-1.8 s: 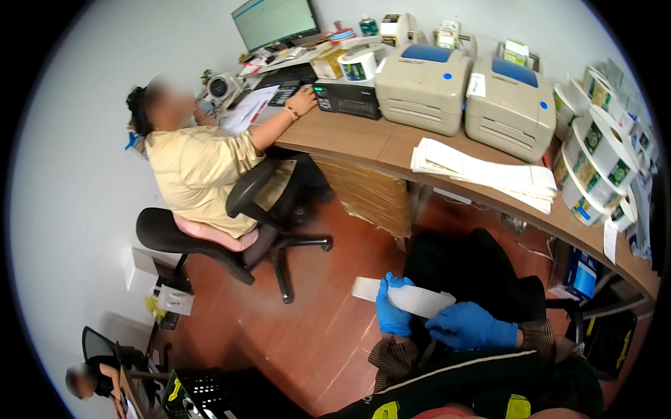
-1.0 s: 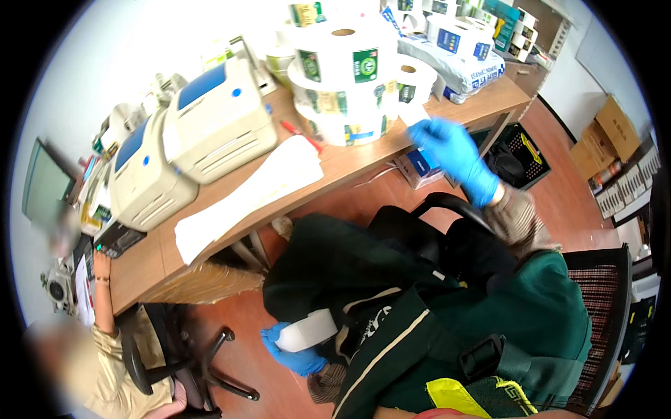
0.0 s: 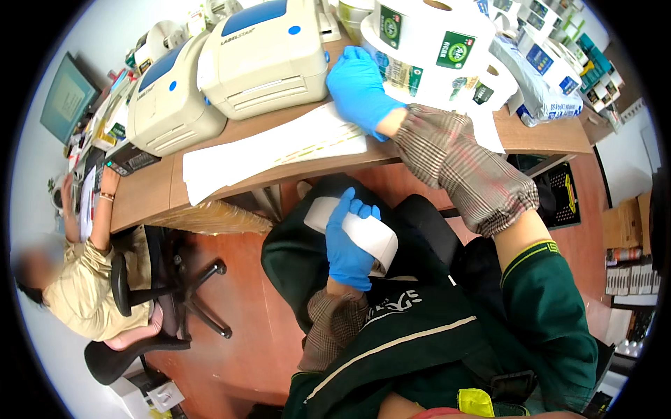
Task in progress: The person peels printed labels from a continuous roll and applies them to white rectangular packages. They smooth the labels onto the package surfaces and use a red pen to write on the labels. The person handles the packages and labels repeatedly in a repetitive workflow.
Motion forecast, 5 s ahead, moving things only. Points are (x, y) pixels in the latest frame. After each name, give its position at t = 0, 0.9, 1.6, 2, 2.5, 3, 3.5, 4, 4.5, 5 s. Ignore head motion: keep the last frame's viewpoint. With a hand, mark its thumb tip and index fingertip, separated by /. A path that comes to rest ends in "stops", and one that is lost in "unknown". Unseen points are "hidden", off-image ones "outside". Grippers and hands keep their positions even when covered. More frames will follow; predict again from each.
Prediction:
folded white label strip: (359, 229) (473, 199) (489, 193) (491, 191) (491, 191) (491, 190) (491, 191) (437, 220) (262, 289) (264, 305)
red pen: hidden (520, 142) (525, 147) (523, 147) (526, 151) (532, 136) (521, 126) (515, 115) (514, 125) (514, 125)
left hand: (350, 200)/(351, 191) (460, 159)/(470, 166) (476, 155)/(481, 160) (480, 155)/(480, 161) (481, 155)/(480, 163) (478, 155)/(479, 162) (478, 153)/(486, 163) (406, 172)/(422, 170) (216, 271)/(221, 257) (220, 309)/(221, 302)
right hand: (343, 80)/(343, 71) (505, 126)/(492, 115) (494, 142)/(492, 139) (488, 144)/(491, 141) (495, 142)/(493, 141) (506, 134)/(506, 132) (520, 134)/(519, 143) (513, 131)/(521, 110) (307, 264)/(277, 235) (234, 191)/(211, 152)

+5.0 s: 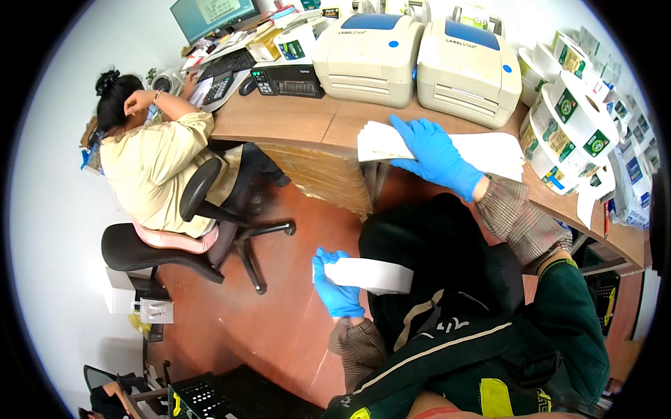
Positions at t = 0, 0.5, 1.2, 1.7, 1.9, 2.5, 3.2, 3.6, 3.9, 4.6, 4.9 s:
folded white label strip: (365, 273) (318, 275) (307, 275) (317, 271) (339, 273) (352, 272) (351, 275) (352, 275) (350, 275) (373, 277) (314, 269)
long green-printed label strip: hidden (338, 103) (338, 103) (338, 103) (338, 103) (338, 103) (329, 150) (324, 163) (310, 178) (292, 198) (308, 212)
left hand: (316, 258)/(323, 251) (275, 263)/(280, 256) (266, 262)/(274, 254) (281, 252)/(290, 256) (309, 259)/(314, 258) (324, 257)/(328, 256) (321, 259)/(326, 255) (320, 260)/(324, 256) (320, 262)/(325, 258) (329, 263)/(330, 251) (329, 271)/(332, 260)
right hand: (397, 161)/(395, 117) (426, 170)/(421, 128) (343, 209)/(332, 194) (369, 128)/(364, 119) (368, 156)/(363, 142) (349, 167)/(359, 140) (332, 185)/(331, 184) (330, 203)/(328, 207) (322, 206)/(321, 215) (314, 207)/(309, 228) (326, 269)/(326, 283)

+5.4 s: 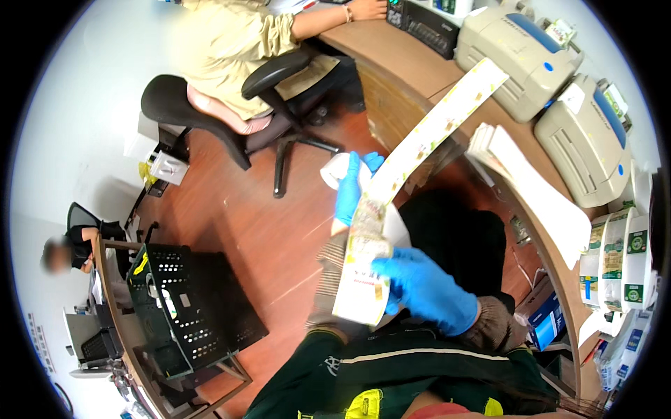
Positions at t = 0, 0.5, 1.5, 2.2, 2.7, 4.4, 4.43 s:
folded white label strip: (341, 173) (378, 146) (405, 224) (402, 243) (384, 233) (343, 152) (337, 153)
long green-printed label strip: (393, 178) (449, 182) (468, 138) (468, 138) (468, 138) (439, 153) (431, 151)
left hand: (377, 232)/(379, 221) (392, 165)/(390, 155) (402, 191)/(415, 181) (402, 208)/(416, 206) (380, 199)/(403, 203) (373, 176)/(369, 154) (373, 185)/(367, 159)
right hand: (374, 262)/(359, 273) (411, 291)/(387, 291) (429, 209)/(424, 194) (431, 233)/(428, 224) (442, 188)/(430, 187) (398, 170)/(381, 171) (396, 167)/(380, 167)

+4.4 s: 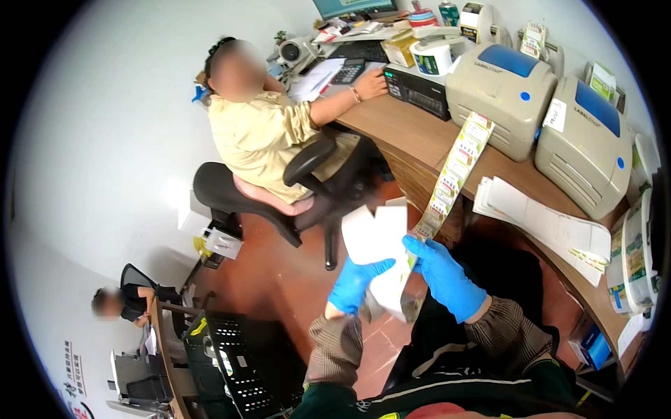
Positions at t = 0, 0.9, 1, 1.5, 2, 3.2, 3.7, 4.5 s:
folded white label strip: (360, 236) (363, 286) (367, 288) (358, 292) (372, 302) (352, 278) (340, 257) (274, 232)
long green-printed label strip: (430, 222) (402, 260) (408, 261) (400, 251) (389, 262) (393, 244) (357, 211) (371, 232)
left hand: (392, 258)/(386, 236) (387, 317)/(386, 292) (389, 317)/(389, 292) (363, 277)/(359, 244) (384, 265)/(379, 244) (356, 230)/(345, 202) (296, 175)/(291, 158) (235, 184)/(243, 185)
right hand: (409, 239)/(399, 240) (400, 226)/(369, 219) (409, 223)/(375, 214) (381, 257)/(363, 237) (396, 284)/(391, 255) (382, 209)/(375, 193) (383, 254)/(391, 220) (436, 279)/(431, 267)

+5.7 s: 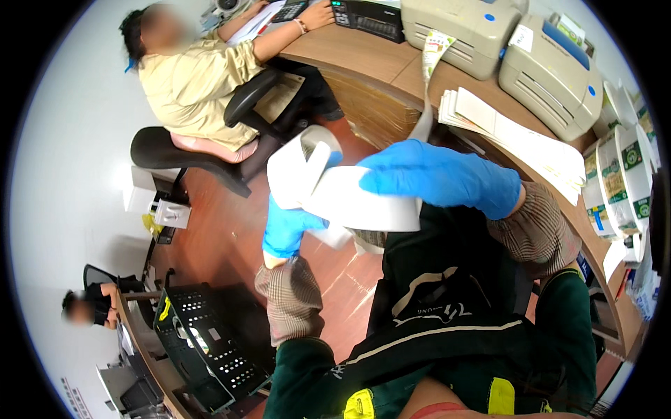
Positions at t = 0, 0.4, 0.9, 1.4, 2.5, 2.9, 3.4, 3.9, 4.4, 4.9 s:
folded white label strip: (330, 233) (324, 212) (317, 187) hidden hidden hidden (312, 259) (313, 250) (313, 241) (314, 231)
long green-printed label strip: (346, 196) (349, 172) (352, 146) (351, 267) (297, 185) (324, 203) (309, 189) (304, 198) (292, 199) (317, 176)
left hand: (340, 214)/(318, 152) (362, 224)/(356, 137) (313, 156)/(310, 132) (278, 199)/(311, 180) (304, 181)/(313, 163) (343, 250)/(351, 232) (314, 231)/(303, 205) (310, 215)/(283, 187) (279, 236)/(279, 214) (259, 242)/(246, 202)
right hand: (366, 191)/(352, 183) (335, 142)/(358, 121) (310, 83)/(314, 70) (302, 214)/(304, 205) (374, 247)/(365, 234) (329, 188)/(321, 188) (315, 211)/(301, 200) (327, 225)/(325, 212) (333, 220)/(325, 172) (380, 208)/(370, 198)

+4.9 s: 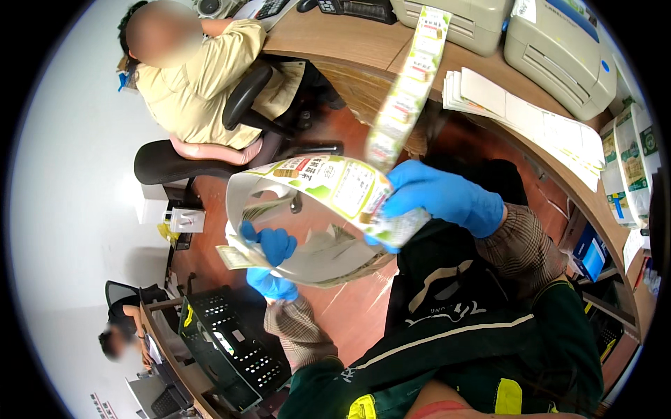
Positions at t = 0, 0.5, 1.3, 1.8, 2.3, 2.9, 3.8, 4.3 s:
folded white label strip: (320, 239) (287, 258) hidden hidden (288, 244) (265, 223) hidden hidden
long green-printed label strip: (315, 183) (289, 219) (332, 219) (338, 216) (261, 197) (319, 208) (363, 231) (326, 212)
left hand: (264, 256)/(247, 217) (228, 292)/(216, 262) (365, 241)/(346, 209) (329, 234)/(300, 188) (224, 184)/(201, 170) (208, 181)/(218, 176) (359, 260)/(357, 203) (340, 219)/(329, 181)
right hand: (385, 213)/(374, 201) (390, 148)/(369, 121) (378, 237)/(369, 201) (328, 186)/(314, 171) (326, 221)/(334, 198) (421, 267)/(407, 273) (372, 260)/(350, 256) (352, 233)/(354, 211)

